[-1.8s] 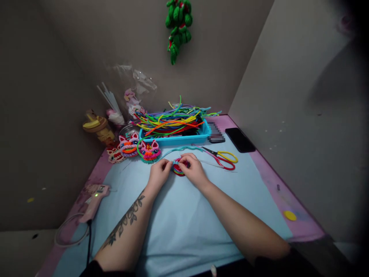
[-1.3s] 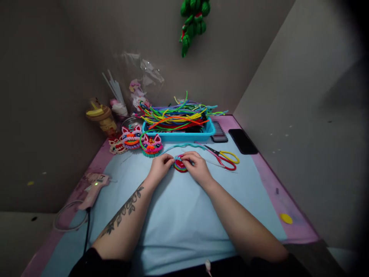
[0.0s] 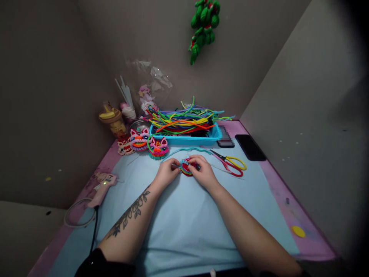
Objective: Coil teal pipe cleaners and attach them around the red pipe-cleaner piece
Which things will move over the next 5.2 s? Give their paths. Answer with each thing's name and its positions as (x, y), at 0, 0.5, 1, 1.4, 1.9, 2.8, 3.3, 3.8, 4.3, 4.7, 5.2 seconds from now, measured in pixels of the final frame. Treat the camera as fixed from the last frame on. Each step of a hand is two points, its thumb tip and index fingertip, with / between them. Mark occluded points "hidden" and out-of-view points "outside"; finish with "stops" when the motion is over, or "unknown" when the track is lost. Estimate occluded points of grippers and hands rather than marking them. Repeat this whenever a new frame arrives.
red rainbow-striped pipe-cleaner piece: (186, 168) (186, 167) (186, 167) (189, 165) (189, 164) (191, 163) (190, 162) (185, 162) stops
coiled teal pipe cleaner: (183, 163) (183, 163) (182, 164) (184, 162) (185, 159) (187, 155) (187, 153) (186, 153) (198, 159) (193, 161) (194, 162)
left hand: (180, 170)/(180, 167) (179, 170)/(179, 166) (180, 169)/(179, 166) (179, 167)/(180, 163) (178, 165)/(179, 162) (180, 161)/(178, 159) (179, 159)/(178, 158) (179, 159)/(177, 158) (188, 167)/(185, 162) stops
right hand: (190, 166)/(188, 164) (188, 175)/(185, 164) (186, 175)/(185, 161) (188, 170)/(189, 158) (188, 170)/(190, 157) (190, 168)/(193, 156) (189, 168)/(194, 155) (188, 169)/(193, 155) (190, 164)/(186, 160) (193, 162)/(191, 161) (193, 163)/(191, 162)

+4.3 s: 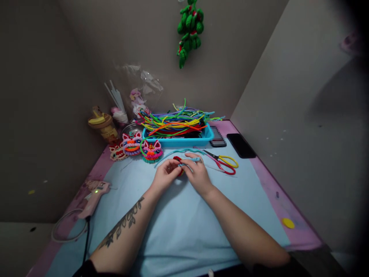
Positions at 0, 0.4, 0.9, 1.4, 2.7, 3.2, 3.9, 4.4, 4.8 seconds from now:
coiled teal pipe cleaner: (191, 160) (187, 163) (187, 163) (193, 161) (193, 166) stops
left hand: (182, 169)/(179, 165) (185, 170)/(178, 162) (183, 171)/(179, 163) (182, 171)/(181, 164) (182, 173)/(183, 169) (181, 171)/(182, 171) (182, 172)/(183, 171) (181, 171)/(182, 172) (180, 172)/(183, 169)
right hand: (184, 166)/(179, 162) (187, 164)/(185, 163) (187, 165)/(185, 164) (188, 165)/(184, 164) (187, 167)/(187, 169) (187, 167)/(186, 168) (187, 166)/(187, 166) (187, 168)/(186, 169) (186, 168)/(187, 170)

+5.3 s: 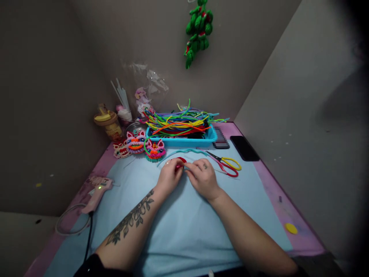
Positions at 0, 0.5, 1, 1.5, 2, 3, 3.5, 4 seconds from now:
coiled teal pipe cleaner: (196, 172) (196, 176) (196, 180) (187, 162) (187, 156) (178, 156) (180, 155) (179, 153)
left hand: (181, 168)/(183, 165) (182, 169)/(183, 163) (182, 169)/(184, 168) (179, 163)/(177, 161) (180, 161)/(176, 159) (184, 168)/(181, 158) (184, 170)/(179, 154) (183, 164)/(178, 156)
right hand: (188, 170)/(185, 163) (187, 168)/(185, 168) (187, 167)/(189, 167) (191, 165)/(189, 163) (197, 162)/(192, 159) (186, 172)/(187, 157) (187, 171)/(189, 155) (189, 166)/(186, 156)

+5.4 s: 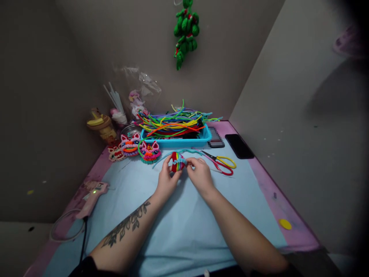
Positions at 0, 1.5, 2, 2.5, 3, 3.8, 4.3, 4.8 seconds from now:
right hand: (191, 166)/(184, 161) (188, 166)/(193, 163) (189, 167)/(194, 162) stops

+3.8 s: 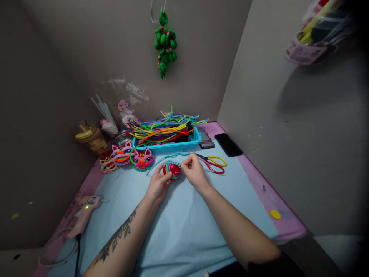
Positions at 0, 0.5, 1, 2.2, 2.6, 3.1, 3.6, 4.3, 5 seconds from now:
coiled teal pipe cleaner: (174, 163) (172, 163) (172, 163) (173, 163) (172, 163) (174, 164) (173, 164) (165, 168) (164, 167)
right hand: (183, 165)/(189, 163) (182, 167)/(186, 165) (182, 167)/(188, 163) (182, 170)/(182, 170) (180, 169)/(181, 170) (178, 171)/(184, 168) (178, 170)/(178, 160) (173, 175)/(178, 158) (176, 176)/(173, 165)

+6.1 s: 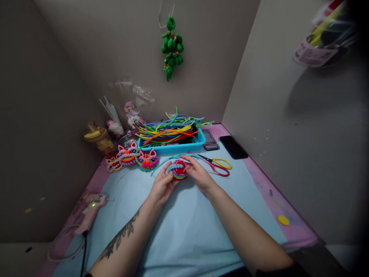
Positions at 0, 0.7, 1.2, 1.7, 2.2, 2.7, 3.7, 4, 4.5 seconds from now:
red rainbow-striped pipe-cleaner piece: (179, 170) (181, 174) (177, 178) (177, 174) (175, 175) (174, 177) stops
coiled teal pipe cleaner: (176, 166) (175, 170) (172, 174) (172, 173) (170, 172) (172, 172) (168, 175) stops
left hand: (175, 172)/(172, 162) (173, 172)/(172, 171) (167, 174)/(168, 171) (166, 174)/(169, 171) (165, 178)/(168, 171) (167, 175)/(169, 174) (128, 160)/(125, 165) (131, 162)/(129, 166) (138, 162)/(135, 167)
right hand: (185, 166)/(181, 157) (175, 183)/(177, 164) (180, 186)/(176, 164) (185, 179)/(177, 164) (180, 179)/(176, 166) (178, 178)/(172, 170) stops

